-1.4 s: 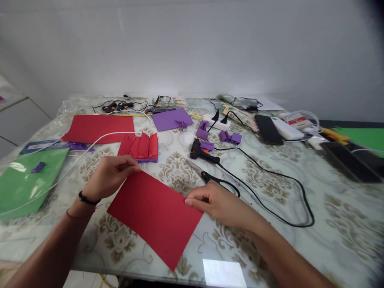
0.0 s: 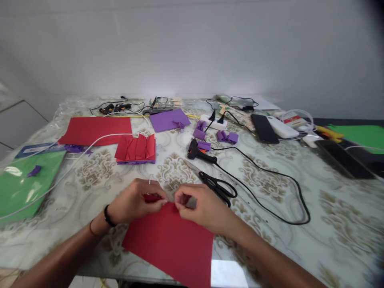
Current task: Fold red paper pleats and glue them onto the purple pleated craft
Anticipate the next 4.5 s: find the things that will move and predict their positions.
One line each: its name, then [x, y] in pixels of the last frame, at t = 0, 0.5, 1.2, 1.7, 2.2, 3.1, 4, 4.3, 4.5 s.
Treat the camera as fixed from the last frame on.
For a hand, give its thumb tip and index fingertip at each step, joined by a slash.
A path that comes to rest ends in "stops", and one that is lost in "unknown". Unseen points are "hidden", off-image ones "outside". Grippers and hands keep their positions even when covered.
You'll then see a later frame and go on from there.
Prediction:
red paper sheet: [170, 242] [156, 214] [169, 246] [176, 243] [176, 238] [150, 221] [171, 247] stops
left hand: [163, 199]/[166, 205] [145, 181]/[143, 185] [163, 203]/[169, 207] [149, 201]/[156, 207] [160, 197]/[163, 193] [140, 185]/[139, 192] [161, 203]/[166, 208] [157, 206]/[163, 209] [155, 206]/[161, 208]
right hand: [181, 207]/[180, 210] [203, 186]/[202, 188] [177, 207]/[175, 210] [183, 205]/[183, 209] [185, 202]/[183, 206] [199, 198]/[199, 203] [176, 208]/[172, 209] stops

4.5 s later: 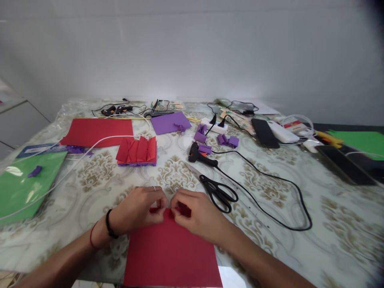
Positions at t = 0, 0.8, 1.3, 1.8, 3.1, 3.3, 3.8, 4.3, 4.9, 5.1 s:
red paper sheet: [172, 251] [175, 243] [161, 230] [161, 218] [175, 212] [173, 195] [174, 186] [150, 233] [169, 224] [167, 229]
left hand: [155, 209]/[161, 211] [163, 204]/[167, 204] [154, 195]/[155, 202] [150, 188]/[150, 194] [139, 179]/[139, 184] [137, 172]/[135, 177] [130, 169]/[128, 179] [161, 184]/[180, 202] [149, 178]/[147, 175] [141, 178]/[141, 173]
right hand: [177, 212]/[174, 215] [183, 205]/[182, 210] [190, 203]/[189, 207] [189, 189]/[185, 186] [193, 185]/[193, 187] [194, 179]/[194, 179] [203, 169]/[205, 175] [183, 192]/[183, 200] [189, 185]/[190, 192] [194, 189]/[194, 194]

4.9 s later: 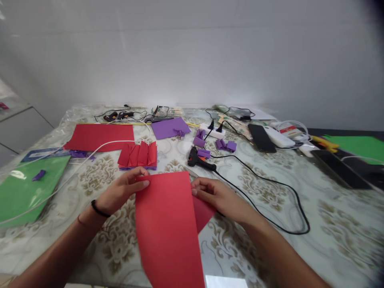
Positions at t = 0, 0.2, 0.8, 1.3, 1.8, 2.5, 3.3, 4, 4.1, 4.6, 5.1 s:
red paper sheet: [169, 227] [167, 233] [167, 244] [165, 246] [167, 243] [167, 245] [168, 248] [165, 241] [166, 240] [166, 231] [167, 231]
left hand: [150, 181]/[147, 179] [142, 182]/[142, 177] [159, 210]/[171, 193] [160, 211]/[172, 194] [157, 212]/[169, 194] [159, 217]/[171, 196] [157, 219]/[171, 196] [155, 219]/[167, 196] [156, 219]/[167, 196] [149, 221]/[165, 196] [150, 223]/[164, 198]
right hand: [188, 189]/[190, 195] [194, 193]/[194, 197] [196, 204]/[192, 202] [197, 209]/[191, 203] [202, 206]/[198, 191] [206, 218]/[199, 201] [210, 218]/[203, 200] [206, 219]/[199, 200] [207, 221]/[199, 201] [206, 224]/[197, 204] [208, 228]/[199, 211]

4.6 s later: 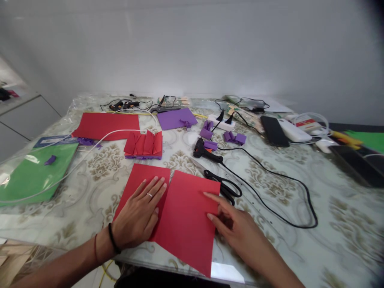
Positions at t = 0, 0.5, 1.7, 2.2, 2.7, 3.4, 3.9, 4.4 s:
red paper sheet: [170, 216] [171, 216] [177, 209] [181, 211] [196, 212] [206, 212] [202, 218] hidden
red paper half sheet: hidden hidden hidden hidden [143, 194] [143, 194] [129, 210] [92, 196]
left hand: [153, 206]/[169, 184] [154, 208]/[168, 186] [156, 224]/[170, 197] [156, 227]/[171, 201] [160, 234]/[173, 206] [160, 232]/[173, 204] [135, 258]/[153, 223] [113, 233]/[118, 198]
right hand: [209, 212]/[201, 194] [211, 216]/[203, 200] [213, 229]/[203, 218] [214, 235]/[206, 223] [217, 239]/[208, 231] [223, 240]/[214, 232] [224, 247]/[215, 242] unknown

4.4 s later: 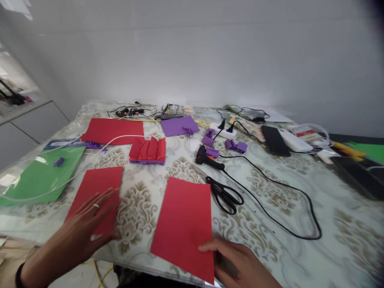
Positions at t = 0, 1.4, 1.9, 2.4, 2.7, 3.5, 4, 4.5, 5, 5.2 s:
red paper sheet: hidden [179, 207] [181, 202] [180, 204] [182, 201] [185, 196] [185, 200] [183, 201] [182, 203] [182, 205]
left hand: [116, 236]/[122, 201] [168, 198]/[179, 185] [169, 185]/[178, 180] [175, 196]/[180, 179] [176, 200]/[177, 179] [173, 187]/[178, 168] [174, 191]/[183, 176] stops

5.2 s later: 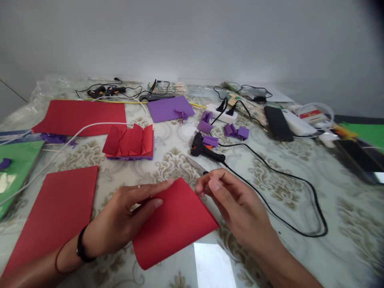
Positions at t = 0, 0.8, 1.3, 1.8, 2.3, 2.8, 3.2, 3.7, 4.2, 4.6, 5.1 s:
red paper sheet: [173, 223] [173, 236] [186, 207] [185, 210] [181, 212] [172, 221] [172, 219] [167, 208] [160, 197] [159, 197] [162, 199]
left hand: [159, 201]/[174, 180] [163, 211]/[182, 195] [157, 198]/[167, 180] [154, 197]/[165, 184] [153, 195]/[160, 190] [158, 204]/[180, 189] [156, 199]/[177, 188] [152, 190]/[167, 174] [146, 182]/[152, 163] stops
right hand: [210, 177]/[209, 189] [185, 197]/[182, 200] [206, 178]/[204, 182] [204, 179]/[204, 184] [202, 182]/[199, 186] [187, 192]/[181, 195] [184, 192]/[178, 194] [188, 187]/[181, 195] [191, 182]/[180, 187] [190, 181]/[180, 191] [183, 186]/[180, 207]

